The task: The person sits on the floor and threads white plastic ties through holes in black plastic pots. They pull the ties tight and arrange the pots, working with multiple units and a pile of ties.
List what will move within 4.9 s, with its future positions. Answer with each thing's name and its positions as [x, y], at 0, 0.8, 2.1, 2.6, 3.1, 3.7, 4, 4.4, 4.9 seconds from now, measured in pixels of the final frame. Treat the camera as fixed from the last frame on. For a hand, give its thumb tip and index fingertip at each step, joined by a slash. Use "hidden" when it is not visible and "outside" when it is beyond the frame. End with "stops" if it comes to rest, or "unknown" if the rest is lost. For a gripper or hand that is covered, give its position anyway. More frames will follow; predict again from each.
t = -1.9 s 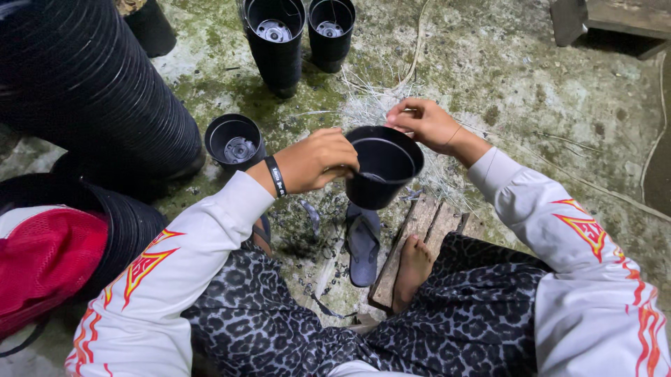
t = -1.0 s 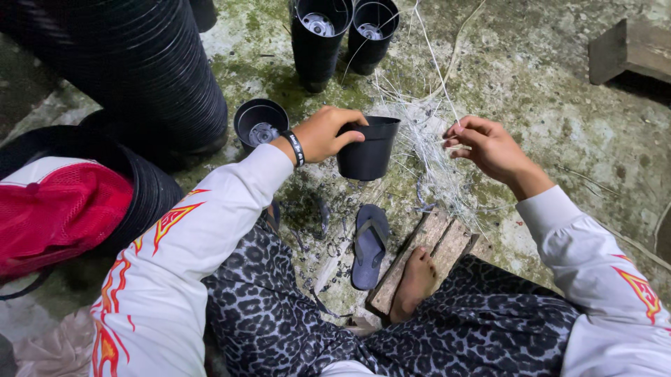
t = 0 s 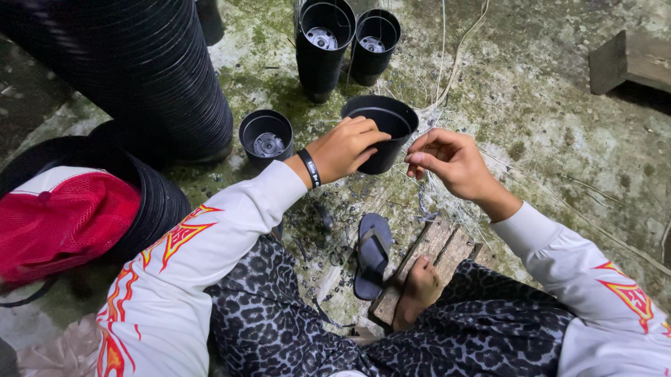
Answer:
small black plastic pot: [381, 132] [386, 123] [386, 137] [387, 135] [388, 129] [389, 133] [391, 140] [411, 151] [408, 173]
thin white wire-like hanger tie: [440, 68] [444, 67] [432, 63] [443, 62] [445, 62] [421, 83] [421, 81] [422, 78] [423, 68]
left hand: [375, 153]/[387, 137] [378, 154]/[385, 141] [386, 165]/[397, 150] [387, 161]/[394, 147] [386, 159]/[394, 146] [390, 165]/[398, 154] [381, 168]/[388, 153] [390, 156]/[385, 150] [396, 146]/[390, 145]
right hand: [415, 158]/[412, 153] [410, 165]/[408, 160] [400, 164]/[421, 150] [396, 165]/[421, 130] [403, 163]/[409, 142] [400, 162]/[411, 147] [389, 167]/[400, 154] [392, 169]/[399, 155] [404, 156]/[411, 142]

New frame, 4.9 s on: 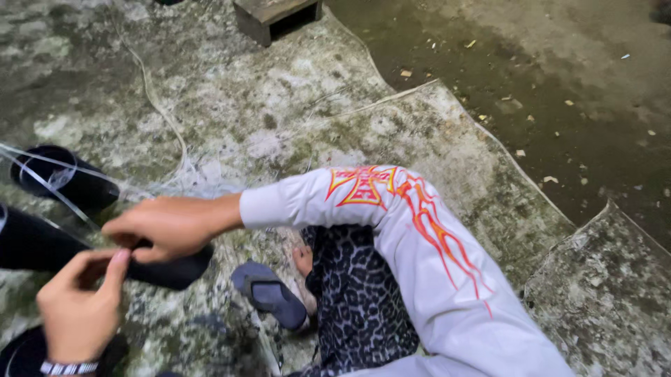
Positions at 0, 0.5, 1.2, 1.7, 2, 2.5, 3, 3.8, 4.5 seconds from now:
small black plastic pot: [166, 260] [158, 227] [148, 262] [138, 259] [137, 266] [137, 266] [147, 270] [150, 268] [163, 258]
thin white wire-like hanger tie: [50, 186] outside [25, 172] [23, 156] [33, 149] [25, 161] [34, 166] [21, 183] [18, 163]
left hand: [126, 256]/[123, 258] [132, 254]/[125, 244] [135, 259]/[134, 251] [128, 253]/[125, 246] [130, 254]/[131, 249] [135, 259]/[129, 257] [133, 261]/[128, 261] [114, 253]/[112, 252] [120, 250]/[114, 246]
right hand: [137, 259]/[130, 242] [136, 255]/[102, 237] [141, 260]/[132, 250] [134, 254]/[137, 240] [131, 255]/[126, 237] [129, 240]/[122, 238] [134, 250]/[138, 242] [128, 258]/[121, 254] [142, 237]/[106, 237]

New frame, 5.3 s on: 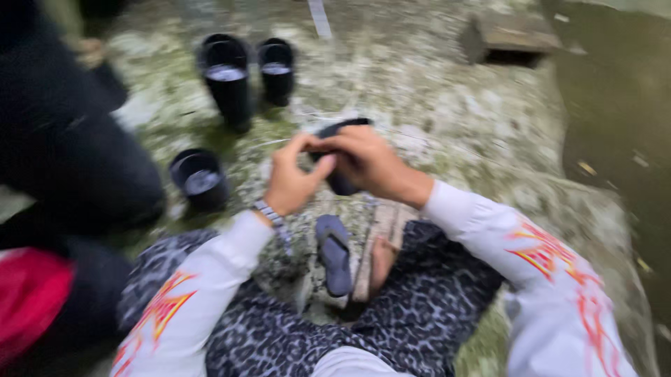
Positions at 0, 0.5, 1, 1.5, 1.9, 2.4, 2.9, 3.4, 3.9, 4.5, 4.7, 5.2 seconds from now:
small black plastic pot: [344, 157] [346, 138] [340, 156] [329, 194] [333, 199] [331, 200] [341, 185] [336, 173] [328, 161] [326, 170] [328, 168] [311, 225]
thin white wire-like hanger tie: [327, 47] [292, 50] [297, 52] [296, 71] [301, 83] [308, 69] [337, 68] [345, 54] [343, 46] [328, 54] [333, 48] [263, 137]
left hand: [331, 159]/[323, 146] [313, 159]/[311, 152] [307, 162]/[310, 162] [308, 170]/[309, 174] [313, 171]/[315, 177] [309, 172]/[317, 176] [316, 163]/[316, 161] [317, 165]/[314, 159] [315, 163]/[311, 157] [291, 162]/[293, 153] [274, 145]/[278, 131] [240, 109]/[266, 116]
right hand: [335, 160]/[320, 146] [328, 165]/[307, 150] [333, 173]/[321, 160] [330, 176]/[321, 161] [328, 174]/[329, 166] [327, 175]/[331, 166] [329, 167]/[329, 156] [329, 166]/[328, 159] [329, 166]/[320, 149] [365, 160]/[352, 148] [355, 176]/[346, 164] [333, 239]/[312, 230]

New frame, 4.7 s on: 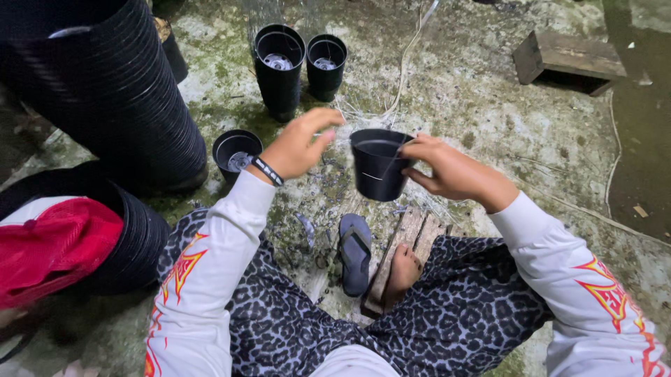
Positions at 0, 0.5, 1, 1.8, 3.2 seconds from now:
small black plastic pot: [381, 164] [352, 217] [341, 210] [355, 205] [336, 234]
thin white wire-like hanger tie: [411, 50] [326, 125] [298, 130] [300, 131] [294, 137]
left hand: [336, 134]/[341, 122] [314, 95]/[334, 106] [265, 70]/[281, 89] [266, 74]/[285, 90] [265, 53]/[278, 81]
right hand: [406, 177]/[399, 164] [370, 235]/[351, 222] [359, 243]/[346, 236] [355, 238]/[357, 228] [341, 260]/[349, 248]

